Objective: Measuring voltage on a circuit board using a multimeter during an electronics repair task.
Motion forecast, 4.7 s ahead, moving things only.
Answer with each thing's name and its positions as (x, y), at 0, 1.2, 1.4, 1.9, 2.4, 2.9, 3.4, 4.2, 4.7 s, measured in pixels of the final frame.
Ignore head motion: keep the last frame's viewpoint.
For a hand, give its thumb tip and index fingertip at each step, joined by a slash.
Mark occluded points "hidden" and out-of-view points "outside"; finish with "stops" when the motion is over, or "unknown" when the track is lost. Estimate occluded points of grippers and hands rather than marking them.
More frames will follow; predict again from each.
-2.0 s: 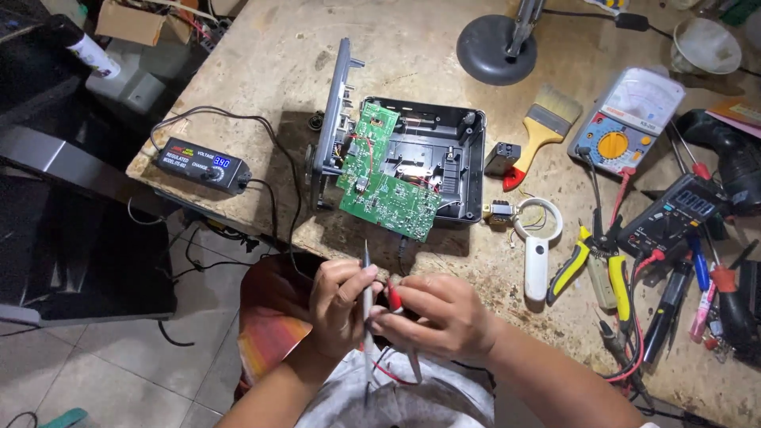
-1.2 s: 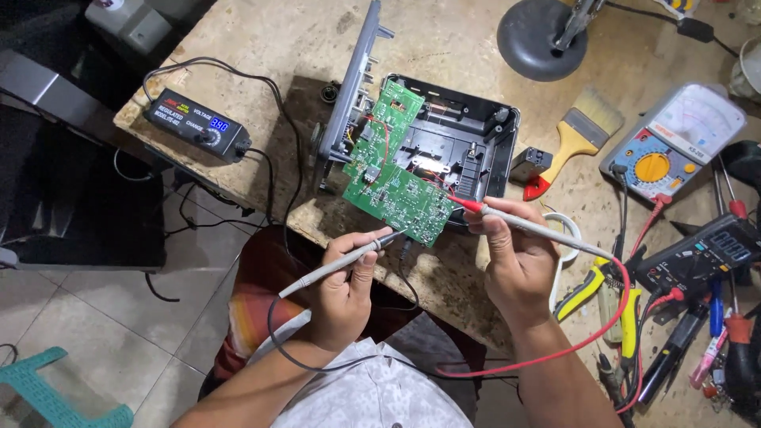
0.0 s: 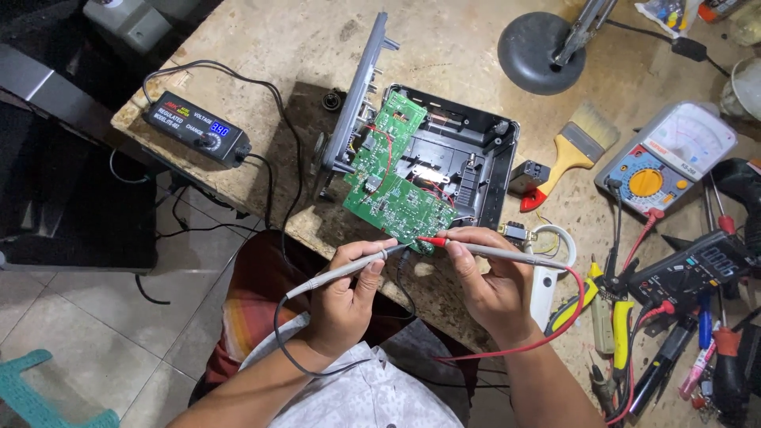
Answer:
red-tipped multimeter probe: (490, 252) (545, 253) (534, 253) (537, 250) (540, 253) (535, 251) (534, 255) (551, 256) (552, 257)
right hand: (452, 243)/(446, 235) (506, 233)/(502, 221) (499, 231)/(497, 217) (501, 230)/(498, 216) (501, 237)/(491, 222) (499, 233)/(493, 221) (501, 235)/(500, 218) (518, 232)/(517, 215) (519, 235)/(519, 217)

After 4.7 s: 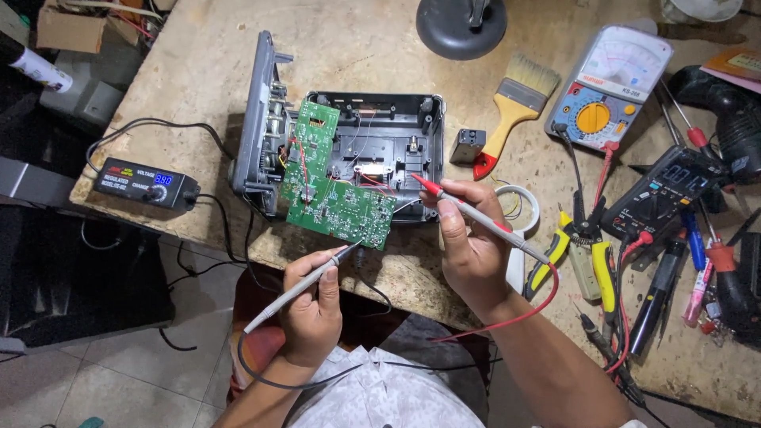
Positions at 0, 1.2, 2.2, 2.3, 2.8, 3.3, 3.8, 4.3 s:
red-tipped multimeter probe: (482, 219) (484, 208) (477, 207) (480, 207) (512, 206) (492, 204) (476, 198) (470, 205)
black-tipped multimeter probe: (300, 289) (301, 288) (295, 282) (288, 280) (278, 273) (296, 277) (310, 291) (303, 291)
left hand: (330, 272)/(326, 259) (331, 272)/(328, 256) (322, 270)/(334, 266) (311, 270)/(320, 264) (291, 264)/(300, 258) (318, 266)/(327, 261) (342, 281)/(344, 259) (336, 273)/(334, 259)
right hand: (444, 206)/(442, 188) (453, 194)/(452, 169) (437, 202)/(424, 196) (443, 204)/(428, 197) (469, 190)/(464, 176) (451, 192)/(442, 181) (433, 195)/(417, 194) (426, 210)/(421, 211)

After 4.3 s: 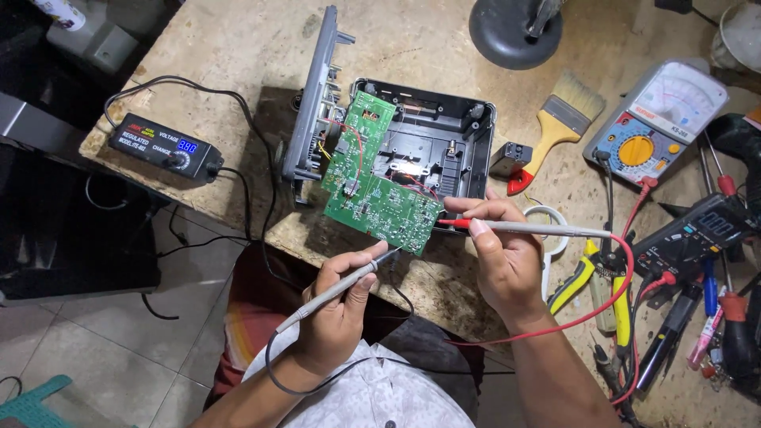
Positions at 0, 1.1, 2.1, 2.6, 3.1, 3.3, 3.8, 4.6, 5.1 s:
red-tipped multimeter probe: (523, 227) (515, 232) (507, 234) (505, 235) (511, 234) (510, 234) (512, 235) (508, 233) (517, 232)

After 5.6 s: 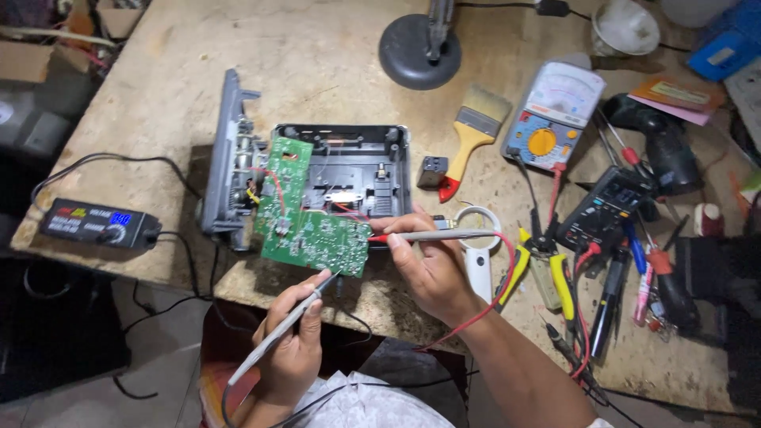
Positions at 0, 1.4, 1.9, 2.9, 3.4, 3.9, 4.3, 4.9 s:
red-tipped multimeter probe: (433, 235) (432, 235) (435, 236) (432, 237) (434, 237) (439, 237) (449, 227) (449, 226)
black-tipped multimeter probe: (282, 327) (283, 328) (282, 328) (282, 330) (283, 328) (288, 328) (294, 334) (298, 334)
left hand: (315, 303)/(313, 288) (315, 304)/(313, 289) (315, 304)/(312, 289) (315, 306)/(313, 288) (317, 305)/(315, 288) (320, 307)/(316, 288) (326, 317)/(325, 303) (320, 323)/(324, 311)
right hand: (391, 238)/(386, 238) (389, 241)/(381, 238) (392, 240)/(385, 233) (390, 239)/(383, 234) (391, 242)/(384, 237) (397, 239)/(389, 236) (415, 227)/(396, 228) (425, 228)/(409, 231)

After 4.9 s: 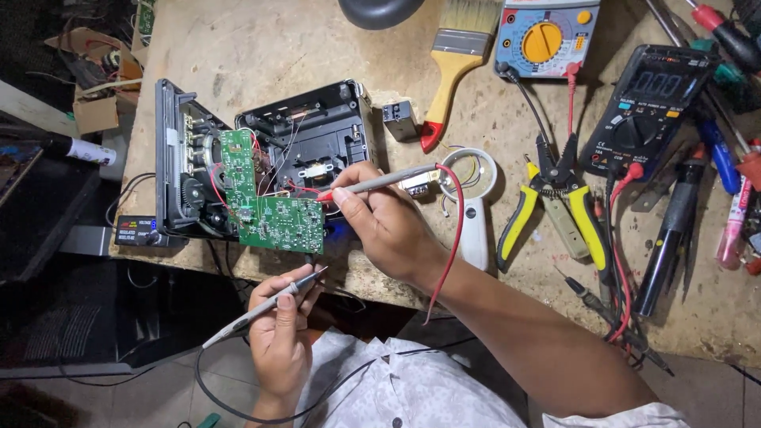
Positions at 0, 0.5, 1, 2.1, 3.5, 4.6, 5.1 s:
red-tipped multimeter probe: (378, 182) (382, 178) (381, 176) (394, 158) (347, 182) (346, 189) (356, 178)
black-tipped multimeter probe: (262, 308) (241, 309) (250, 303) (246, 315) (237, 310) (245, 310) (244, 312)
left hand: (284, 297)/(290, 285) (259, 295)/(265, 281) (267, 290)/(274, 277) (269, 292)/(267, 277) (258, 289)/(261, 274) (272, 286)/(266, 271) (269, 289)/(263, 272)
right hand: (339, 191)/(335, 196) (343, 189)/(328, 196) (341, 185)/(329, 193) (355, 162)/(350, 151) (330, 190)/(337, 185) (333, 194)/(342, 188) (336, 194)/(342, 188)

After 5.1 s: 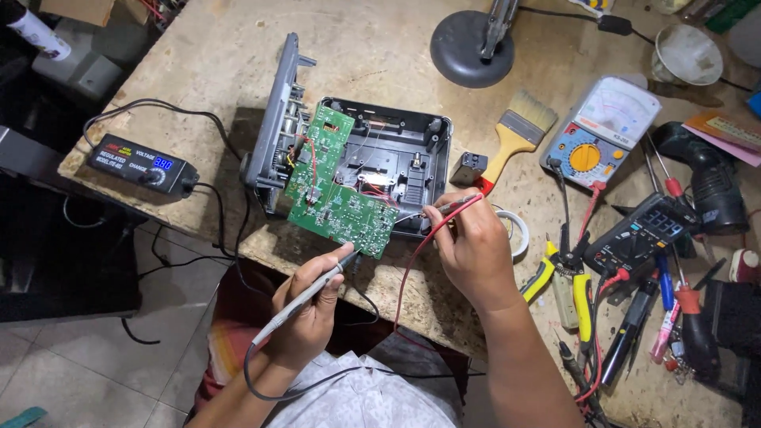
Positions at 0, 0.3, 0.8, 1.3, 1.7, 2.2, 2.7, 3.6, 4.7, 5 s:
red-tipped multimeter probe: (454, 206) (452, 207) (447, 209) (445, 209) (474, 220) (432, 234) (440, 226) (452, 223) (449, 234) (455, 233)
black-tipped multimeter probe: (304, 297) (305, 297) (305, 297) (305, 296) (300, 309) (317, 307) (332, 307) (307, 299) (310, 302) (316, 302)
green circuit board: (335, 206) (335, 206) (335, 206) (335, 206) (335, 206) (335, 205) (351, 174) (382, 152) (342, 180) (348, 182)
left hand: (339, 281)/(338, 262) (340, 280)/(338, 261) (339, 281)/(338, 262) (339, 281)/(338, 262) (312, 286)/(314, 270) (356, 281)/(333, 273) (366, 284)/(354, 281) (328, 272)/(326, 269) (336, 271)/(314, 264) (340, 271)/(323, 263)
right hand: (428, 212)/(435, 209) (430, 212)/(439, 206) (431, 213)/(441, 208) (425, 214)/(435, 212) (457, 205)/(450, 190) (384, 269)/(416, 228) (402, 235)/(425, 220) (433, 217)/(439, 214) (410, 238)/(433, 226) (421, 235)/(436, 222)

